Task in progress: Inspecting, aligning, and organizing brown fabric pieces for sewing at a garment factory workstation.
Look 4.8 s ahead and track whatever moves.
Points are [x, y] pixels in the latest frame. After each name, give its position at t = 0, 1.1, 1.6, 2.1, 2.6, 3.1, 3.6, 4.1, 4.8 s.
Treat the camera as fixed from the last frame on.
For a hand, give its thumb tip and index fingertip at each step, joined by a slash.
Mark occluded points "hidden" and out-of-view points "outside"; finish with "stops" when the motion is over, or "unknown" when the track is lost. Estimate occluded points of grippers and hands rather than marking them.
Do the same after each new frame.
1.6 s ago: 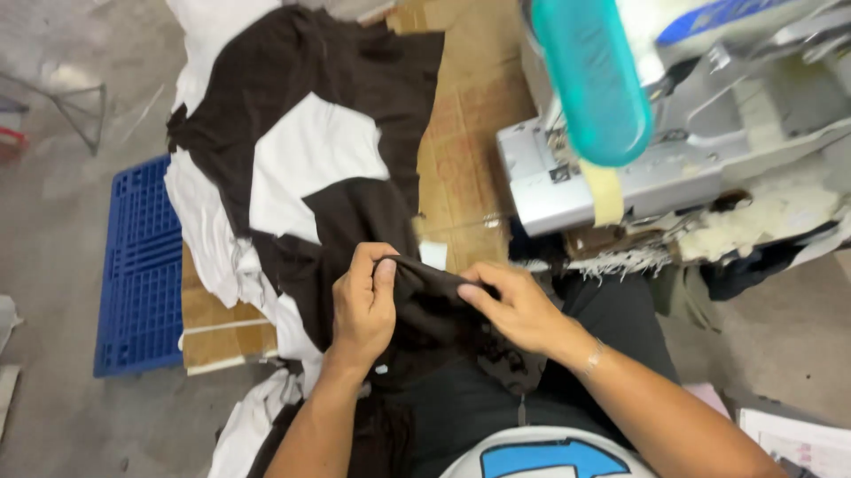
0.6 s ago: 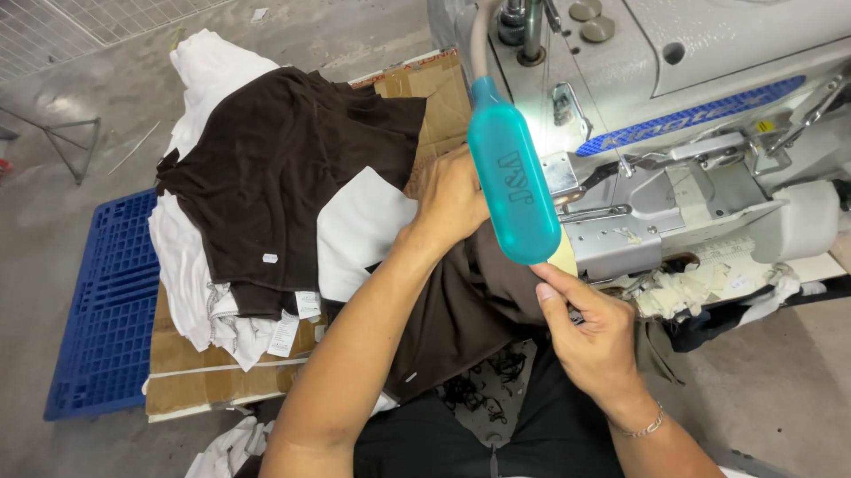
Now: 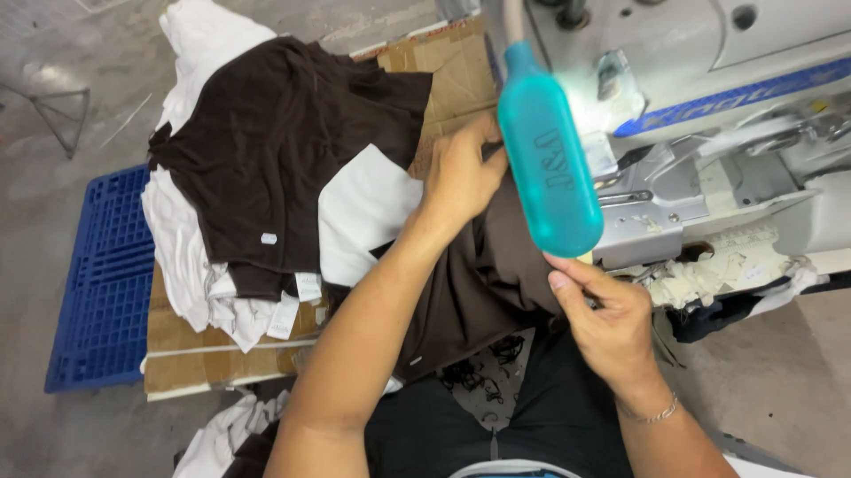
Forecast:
brown shirt with white sleeves: [459, 272] [484, 280] [467, 275] [472, 276] [472, 268] [476, 266] [436, 301] [350, 323] [374, 320]
left hand: [510, 147]/[502, 145] [447, 356]/[451, 323] [458, 338]/[471, 340] [475, 356]/[469, 355] [453, 345]/[463, 347] [456, 357]/[437, 364] [248, 407]/[275, 352] [17, 401]/[70, 379] [123, 360]/[168, 329]
right hand: [554, 279]/[554, 254] [504, 379]/[518, 386] [505, 383]/[519, 385] [500, 379]/[519, 378] [514, 356]/[510, 358] [513, 355]/[494, 369] [574, 308]/[555, 306] [543, 247]/[539, 225] [532, 325]/[525, 311]

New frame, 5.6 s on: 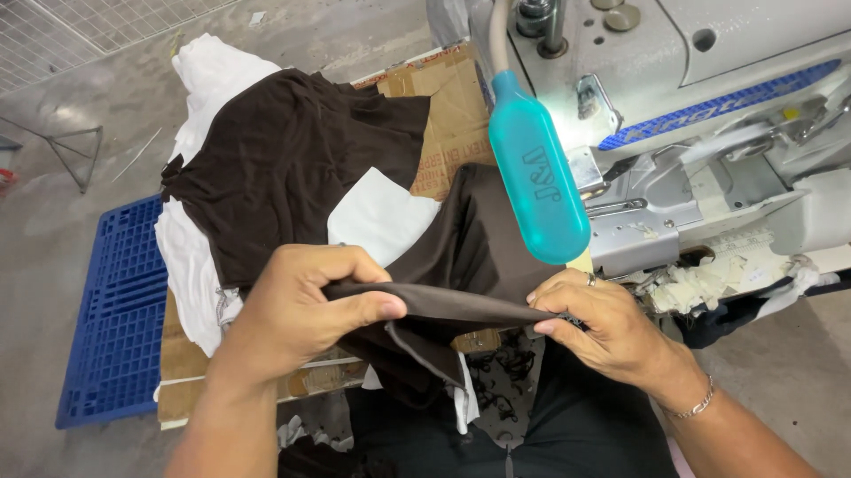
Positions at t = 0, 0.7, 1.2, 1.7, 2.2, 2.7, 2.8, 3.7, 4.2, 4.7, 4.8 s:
brown shirt with white sleeves: [439, 279] [437, 279] [440, 288] [439, 290] [442, 290] [455, 286] [447, 293] [463, 271] [457, 258] [427, 264] [430, 264]
left hand: [405, 306]/[387, 307] [401, 304]/[395, 308] [365, 273]/[375, 268] [369, 249]/[378, 269] [388, 258]/[411, 250] [386, 283]/[409, 273] [378, 246]/[396, 239] [470, 359]/[452, 341] [522, 334]/[501, 325] [536, 325]/[533, 272] [528, 313]/[527, 273]
right hand: [539, 324]/[537, 313] [527, 314]/[526, 312] [522, 314]/[523, 310] [533, 293]/[520, 293] [523, 319]/[522, 318] [530, 316]/[533, 319] [530, 317]/[531, 318] [529, 325]/[526, 325] [531, 326]/[522, 322] [552, 309]/[545, 305] [559, 302]/[556, 302]

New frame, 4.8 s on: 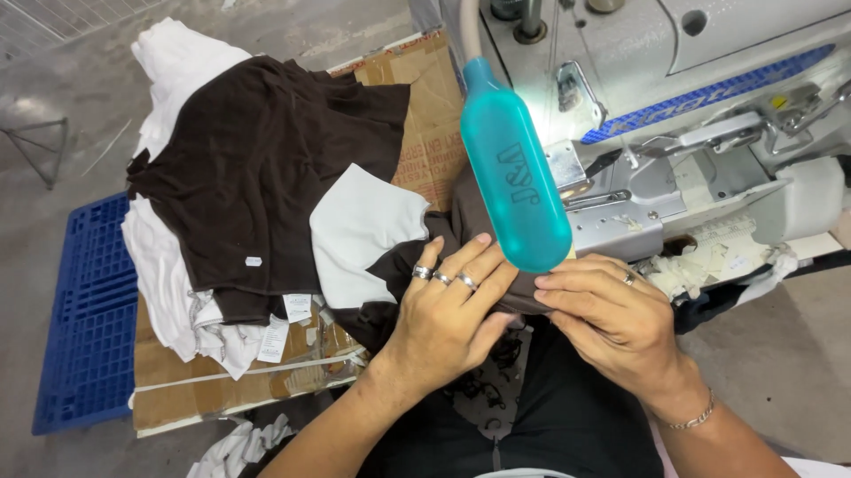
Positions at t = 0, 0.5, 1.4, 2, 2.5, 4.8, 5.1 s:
brown shirt with white sleeves: [412, 259] [403, 265] [391, 265] [387, 291] [383, 301] outside outside
brown shirt with white sleeves: [259, 157] [259, 157] [259, 157] [259, 157] [259, 157] [311, 261] [305, 243]
left hand: [514, 309]/[513, 268] [503, 280]/[492, 228] [502, 283]/[480, 224] [473, 259]/[480, 229] [476, 250]/[479, 238] outside outside/[256, 476]
right hand: [547, 298]/[543, 298] [539, 253]/[552, 271] [523, 248]/[546, 224] [536, 263]/[535, 249] [531, 266]/[532, 260] [338, 314]/[327, 291] [343, 262]/[349, 256]

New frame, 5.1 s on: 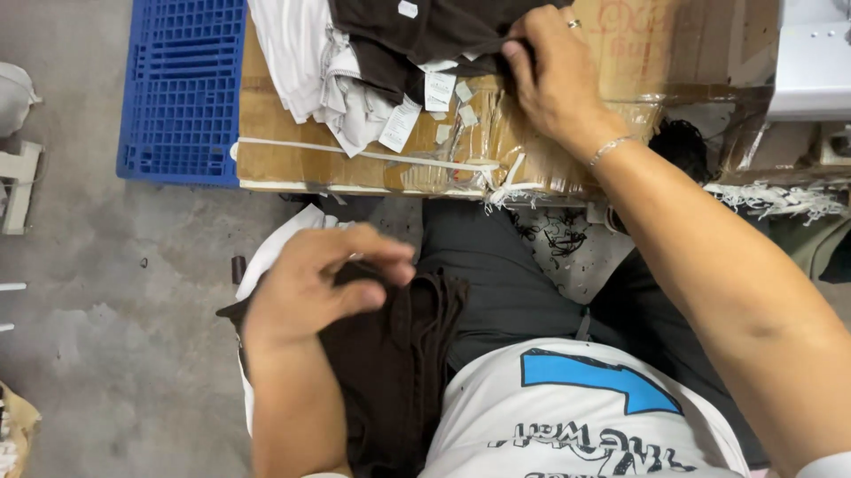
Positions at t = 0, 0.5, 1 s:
brown shirt with white sleeves: [439, 24] [440, 27] [342, 287]
left hand: [378, 297]/[403, 252] [286, 26]/[337, 1] outside
right hand: [509, 44]/[519, 40] [560, 166]/[569, 178] [848, 268]/[838, 311]

